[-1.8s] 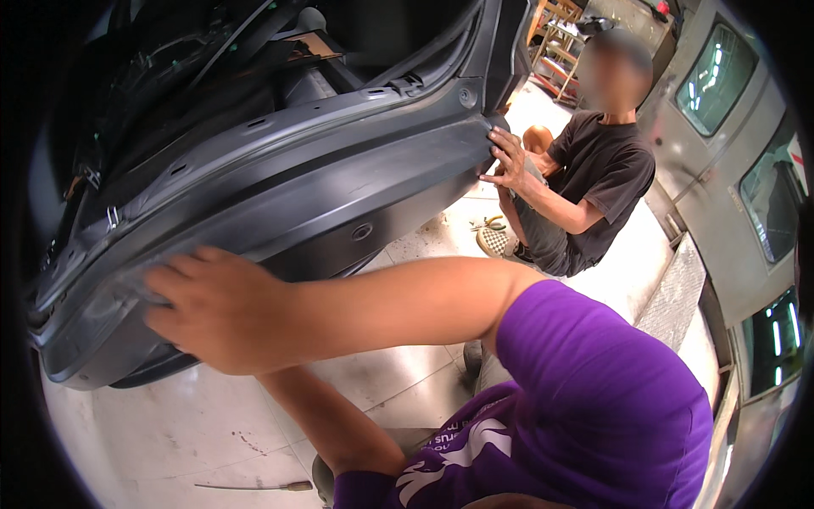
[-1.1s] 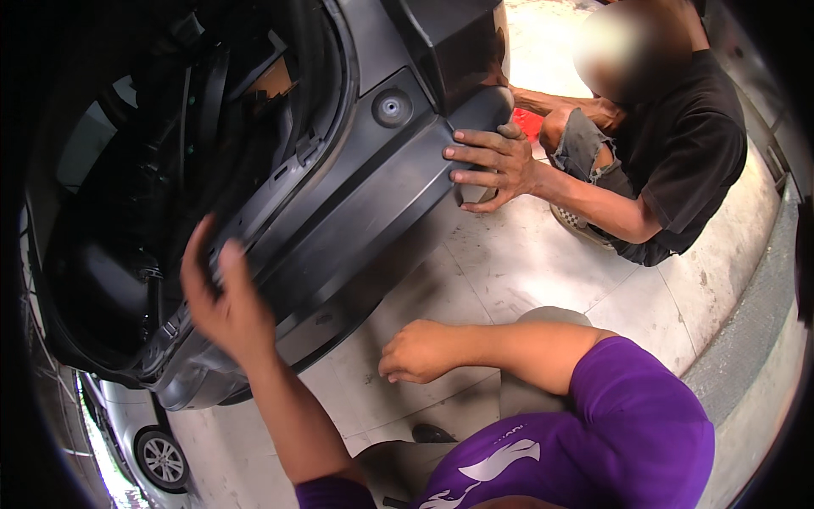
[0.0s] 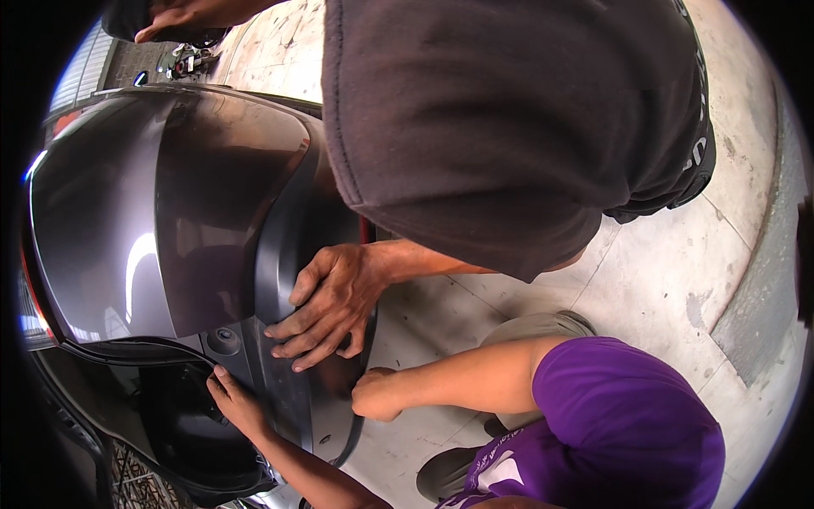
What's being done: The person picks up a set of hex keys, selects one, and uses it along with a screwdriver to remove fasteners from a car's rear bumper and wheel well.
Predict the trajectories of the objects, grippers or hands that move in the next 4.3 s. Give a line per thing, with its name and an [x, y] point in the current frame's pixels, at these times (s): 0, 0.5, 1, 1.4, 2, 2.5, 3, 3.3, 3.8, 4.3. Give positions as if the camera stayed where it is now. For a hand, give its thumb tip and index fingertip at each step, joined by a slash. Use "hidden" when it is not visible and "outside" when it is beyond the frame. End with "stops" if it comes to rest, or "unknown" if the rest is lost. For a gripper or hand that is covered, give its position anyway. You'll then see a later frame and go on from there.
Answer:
left hand: [215, 367]/[220, 369] [216, 361]/[224, 359] [210, 361]/[217, 351] [216, 352]/[226, 348] [216, 351]/[226, 355] [219, 348]/[217, 354] [248, 352]/[226, 357] [246, 352]/[235, 359] [234, 346]/[236, 352] [262, 347]/[253, 358]
right hand: [386, 406]/[383, 407] [393, 394]/[389, 396] [398, 399]/[391, 398] [413, 392]/[405, 392] [415, 386]/[412, 384] [420, 397]/[421, 385] [427, 389]/[423, 374] [432, 387]/[430, 371] [441, 399]/[436, 381] [493, 447]/[495, 428]

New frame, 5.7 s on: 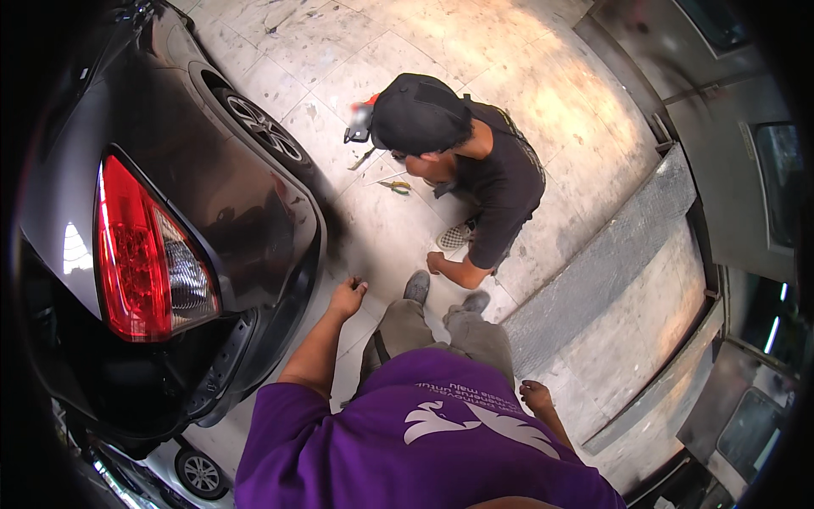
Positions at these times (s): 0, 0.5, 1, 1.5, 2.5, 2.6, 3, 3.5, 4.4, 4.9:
left hand: [364, 285]/[357, 281] [402, 292]/[390, 294] [498, 234]/[472, 225] [507, 218]/[492, 232] [466, 62]/[463, 74] [457, 50]/[457, 62] [461, 45]/[464, 50] outside/[439, 1] [410, 74]/[410, 85] [411, 62]/[413, 70]
right hand: [521, 386]/[523, 382] [594, 323]/[591, 320] [644, 158]/[641, 153] [646, 153]/[643, 150] outside outside outside outside [330, 158]/[333, 159] [319, 176]/[313, 194]

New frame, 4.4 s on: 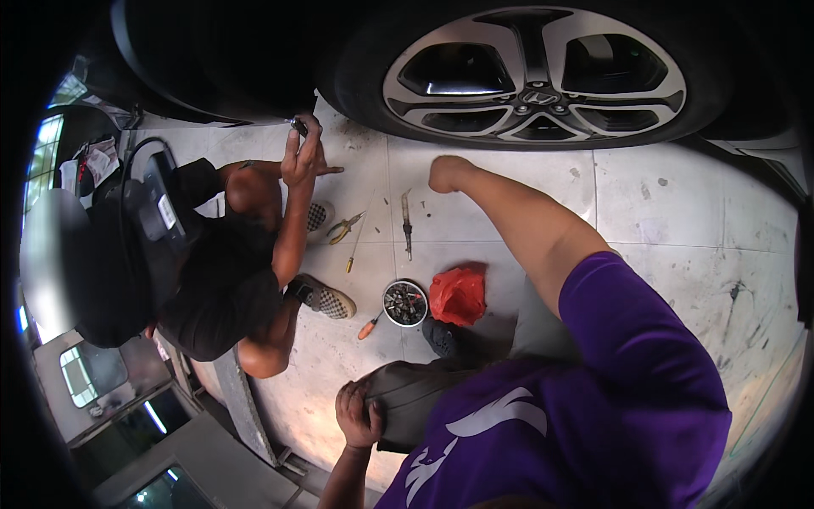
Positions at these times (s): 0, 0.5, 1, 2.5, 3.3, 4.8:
left hand: [382, 399]/[371, 381] [389, 420]/[380, 408] [403, 443]/[393, 434] [398, 443]/[386, 431] [399, 448]/[387, 436] [405, 456]/[393, 445]
right hand: [450, 178]/[452, 182] [343, 144]/[343, 116] [311, 128]/[315, 115] [315, 125]/[317, 102] [313, 124]/[310, 97] [319, 107]/[309, 110]

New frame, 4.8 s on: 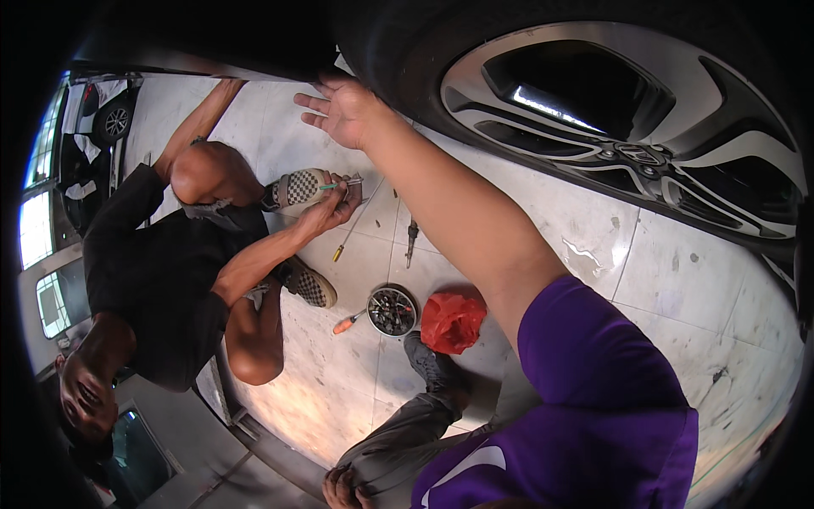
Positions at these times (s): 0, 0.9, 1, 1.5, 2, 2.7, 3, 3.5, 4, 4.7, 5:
right hand: [321, 73]/[309, 74] [309, 101]/[313, 46] [307, 101]/[323, 51] [292, 113]/[310, 68] [211, 119]/[217, 60] [287, 107]/[300, 67] [305, 113]/[305, 69] [306, 108]/[310, 63] [303, 100]/[307, 66] [308, 104]/[314, 72] [323, 59]/[316, 60]

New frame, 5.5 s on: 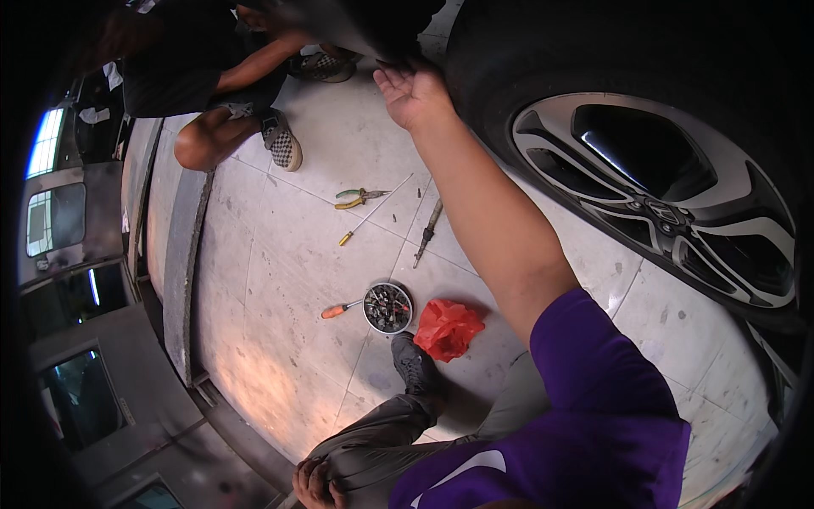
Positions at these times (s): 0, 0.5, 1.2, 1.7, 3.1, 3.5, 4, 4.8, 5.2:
orange-handled screwdriver: [346, 307] [346, 307] [346, 307] [346, 307] [346, 307] [346, 307] [355, 310] [303, 358] [385, 286]
left hand: [334, 476]/[325, 464] [338, 369]/[336, 362] [382, 68]/[415, 50] [383, 40]/[404, 16] [350, 244]/[352, 236] [352, 313]/[349, 302] [352, 316]/[354, 312] [304, 364]/[307, 363] [392, 286]/[406, 288]
right hand: [411, 47]/[398, 43] [427, 194]/[416, 177] unknown

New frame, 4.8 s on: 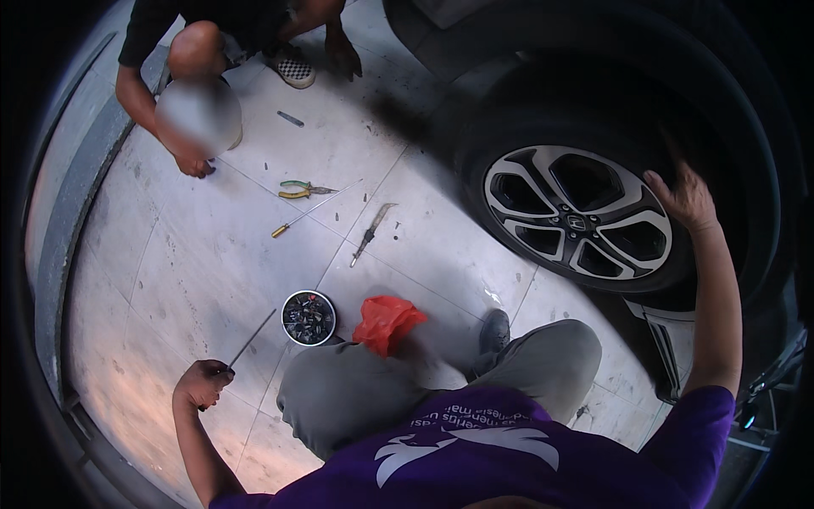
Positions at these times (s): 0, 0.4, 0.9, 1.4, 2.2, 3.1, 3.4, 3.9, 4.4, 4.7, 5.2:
orange-handled screwdriver: [230, 365] [395, 252] [525, 186] [525, 184] [519, 172] [506, 167] [508, 163] [509, 162] [512, 162] [507, 162] [505, 176]
left hand: [231, 374]/[231, 374] [402, 254]/[400, 262] [447, 107]/[447, 105] [438, 54]/[434, 54] [435, 70]/[445, 64] [436, 71]/[446, 62] [434, 73]/[446, 69] [446, 75]/[455, 72] [448, 73]/[463, 69] [448, 77]/[460, 72] [556, 85]/[604, 44]
right hand: [650, 168]/[665, 123] [488, 265]/[482, 220] [540, 227]/[534, 203] [541, 224]/[533, 204] [532, 210]/[524, 189] [516, 191]/[507, 176] [517, 184]/[506, 175] [513, 184]/[514, 167] [523, 164]/[505, 175] [512, 176]/[503, 176] [509, 189]/[497, 191]

